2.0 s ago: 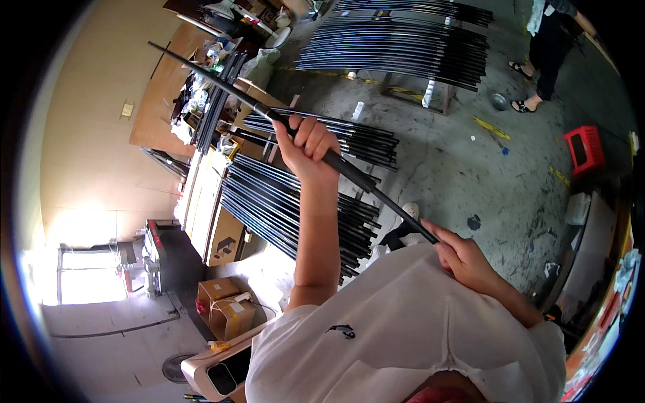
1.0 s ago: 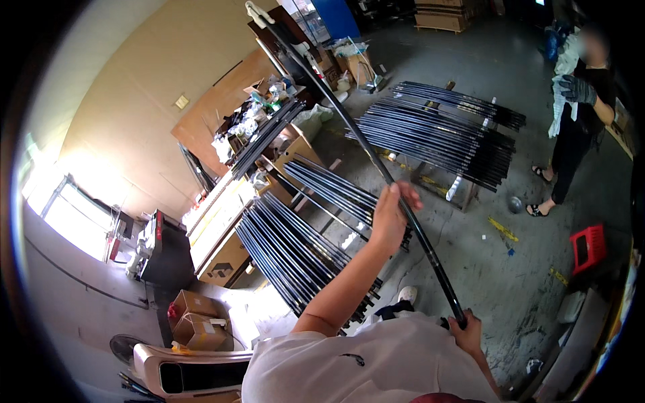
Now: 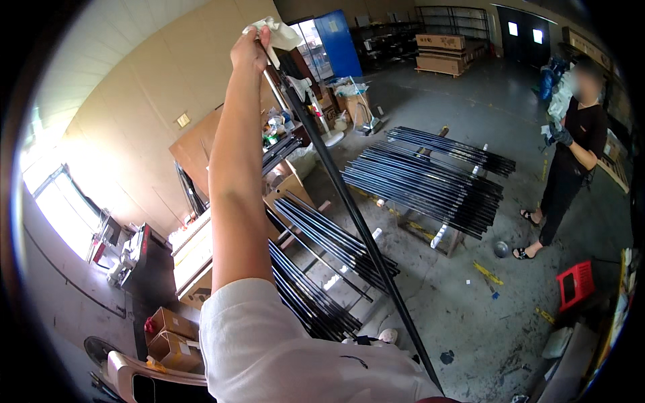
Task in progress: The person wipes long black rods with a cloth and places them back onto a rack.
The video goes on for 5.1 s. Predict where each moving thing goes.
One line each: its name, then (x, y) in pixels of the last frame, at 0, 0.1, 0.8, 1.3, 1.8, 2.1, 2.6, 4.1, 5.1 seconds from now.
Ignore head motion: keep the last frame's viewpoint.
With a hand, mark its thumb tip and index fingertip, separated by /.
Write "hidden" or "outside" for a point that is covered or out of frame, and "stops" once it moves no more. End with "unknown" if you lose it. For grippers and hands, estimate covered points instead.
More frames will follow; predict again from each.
long black tapered rod: (341, 186) (328, 198) (378, 188) (384, 210) (373, 204) (382, 198) (376, 188) (282, 295) hidden
thin blue-tipped push rod: hidden hidden hidden (426, 349) (424, 346) (426, 327) (420, 319) (458, 321) (431, 318)
white wiping cloth: (276, 34) (249, 28) (404, 329) (414, 312) (407, 302) (414, 301) (406, 263) hidden (379, 269)
left hand: (251, 28)/(252, 26) (233, 29)/(232, 26) (420, 314)/(420, 299) (424, 292)/(420, 293) (419, 278)/(415, 279) (426, 276)/(420, 277) (408, 244)/(404, 244) (330, 333)/(314, 331) (370, 259)/(376, 246)
right hand: (446, 398)/(448, 402) (446, 396)/(448, 401) (419, 334)/(426, 336) (425, 367)/(430, 365) (426, 375)/(431, 373) (417, 340)/(422, 337) (416, 332)/(419, 327) (449, 332)/(448, 339) (438, 327)/(432, 339)

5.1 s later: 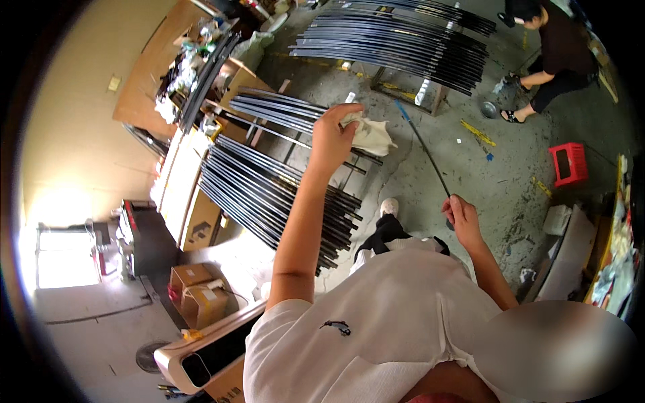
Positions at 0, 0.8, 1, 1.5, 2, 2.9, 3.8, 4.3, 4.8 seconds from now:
thin blue-tipped push rod: (443, 186) (449, 198) (456, 194) (457, 178) (468, 178) (506, 185) hidden hidden (530, 343)
white wiping cloth: (371, 135) (396, 101) (410, 156) (439, 209) (462, 227) (475, 229) (452, 247) (451, 141) (491, 143)
left hand: (356, 125)/(360, 107) (376, 93)/(370, 51) (406, 149)/(398, 113) (423, 206)/(424, 168) (419, 188)/(432, 178) (463, 231)/(464, 218) (451, 256)/(450, 249) (466, 135)/(462, 137) (496, 142)/(493, 143)
right hand: (454, 198)/(448, 212) (456, 214)/(454, 216) (450, 211)/(455, 196) (455, 198)/(456, 189) (471, 205)/(471, 195) (505, 210)/(502, 201) unknown

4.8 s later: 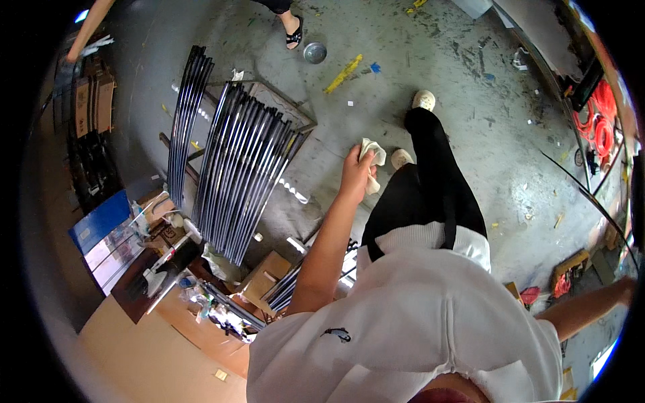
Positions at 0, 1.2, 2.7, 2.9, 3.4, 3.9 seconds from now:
thin blue-tipped push rod: (601, 210) hidden (592, 113) (574, 121) (471, 186) (424, 185)
white wiping cloth: (373, 159) (310, 64) (336, 104) (321, 148) (320, 278) (307, 381)
left hand: (373, 151)/(373, 148) (310, 64)/(309, 62) (325, 90)/(329, 95) (301, 134)/(310, 136) (309, 281)/(304, 277) (288, 392)/(279, 381)
right hand: (630, 230)/(632, 231) (428, 109)/(425, 114) (601, 104)/(585, 113) (578, 109)/(565, 116) (474, 204)/(456, 198) (472, 206)/(468, 200)

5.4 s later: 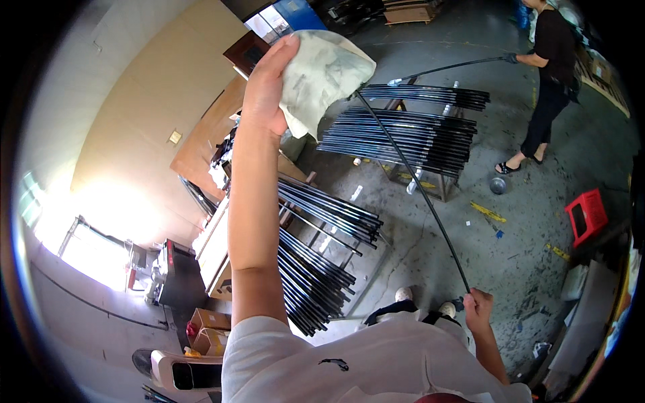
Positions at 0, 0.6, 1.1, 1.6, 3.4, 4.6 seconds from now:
thin blue-tipped push rod: (428, 201) (427, 205) (428, 207) (424, 229) (423, 266) hidden
white wiping cloth: (321, 76) (330, 92) (349, 105) (386, 168) (421, 196) (399, 203)
left hand: (296, 41)/(310, 40) (310, 58)/(326, 52) (296, 60)/(315, 55) (360, 103)/(363, 89) (357, 301)/(359, 308) (340, 289)/(339, 286)
right hand: (467, 295)/(473, 303) (467, 305)/(475, 312) (468, 308)/(475, 315) (457, 305)/(454, 299) (426, 218)/(427, 203) (408, 220)/(407, 206)

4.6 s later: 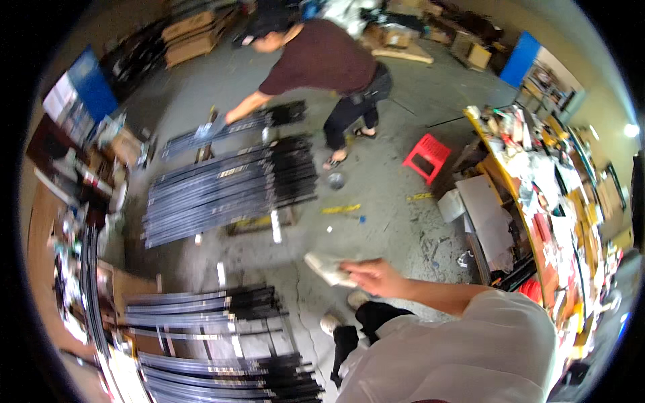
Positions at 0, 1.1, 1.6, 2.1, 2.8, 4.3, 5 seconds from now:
thin blue-tipped push rod: hidden (405, 288) (408, 293) (401, 327) (402, 316) hidden hidden
white wiping cloth: (329, 268) (336, 265) (348, 244) (365, 294) (364, 283) (322, 352) (323, 369)
long black tapered rod: (207, 335) (207, 335) (207, 335) (207, 335) (199, 342) (142, 350) outside
left hand: (308, 374)/(303, 374) outside (283, 382)/(282, 381) (274, 330)/(278, 334) (272, 331)/(270, 331) (224, 364)/(221, 352) (255, 399)/(245, 389)
right hand: (353, 276)/(342, 264) (358, 268)/(344, 261) (371, 255)/(358, 244) (379, 299)/(365, 290) (379, 289)/(364, 282) (354, 345)/(333, 347) (343, 369)/(326, 360)

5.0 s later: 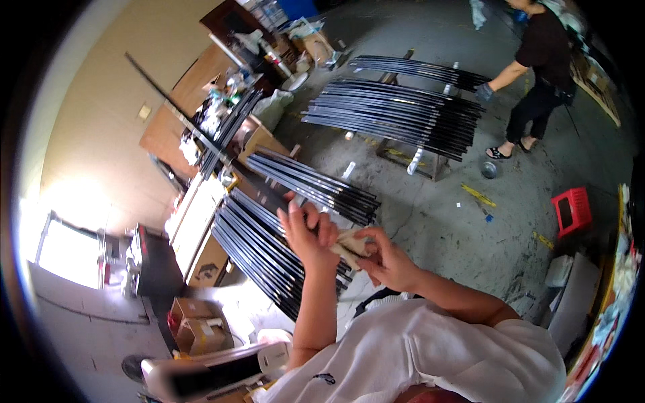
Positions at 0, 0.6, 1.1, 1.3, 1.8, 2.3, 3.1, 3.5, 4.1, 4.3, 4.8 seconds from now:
thin blue-tipped push rod: hidden (374, 283) (354, 243) (333, 239) (327, 242) (322, 242) (338, 246) (328, 245) (335, 258) (333, 262) (357, 256)
white wiping cloth: (352, 247) (270, 233) hidden hidden hidden hidden hidden hidden hidden hidden (113, 112)
long black tapered rod: (227, 161) (178, 180) (205, 148) (182, 159) (192, 156) (205, 162) (223, 158) (200, 156) (209, 173) (206, 181) (221, 174)
left hand: (291, 205)/(293, 197) (223, 200)/(228, 193) (264, 188)/(264, 181) (207, 175)/(215, 169) (219, 179)/(231, 180) (235, 185)/(246, 186) (251, 188)/(263, 185) (218, 172)/(230, 175) (238, 199)/(252, 203) (249, 211)/(266, 216) (284, 214)/(302, 222)
right hand: (363, 262)/(361, 243) (393, 290)/(390, 294) (396, 274)/(393, 281) (417, 288)/(419, 290) (395, 286)/(401, 297) (366, 270)/(370, 277) (364, 268)/(371, 279) (391, 288)/(394, 290) (368, 280)/(374, 289) (357, 275)/(363, 286) (360, 263)/(359, 250)

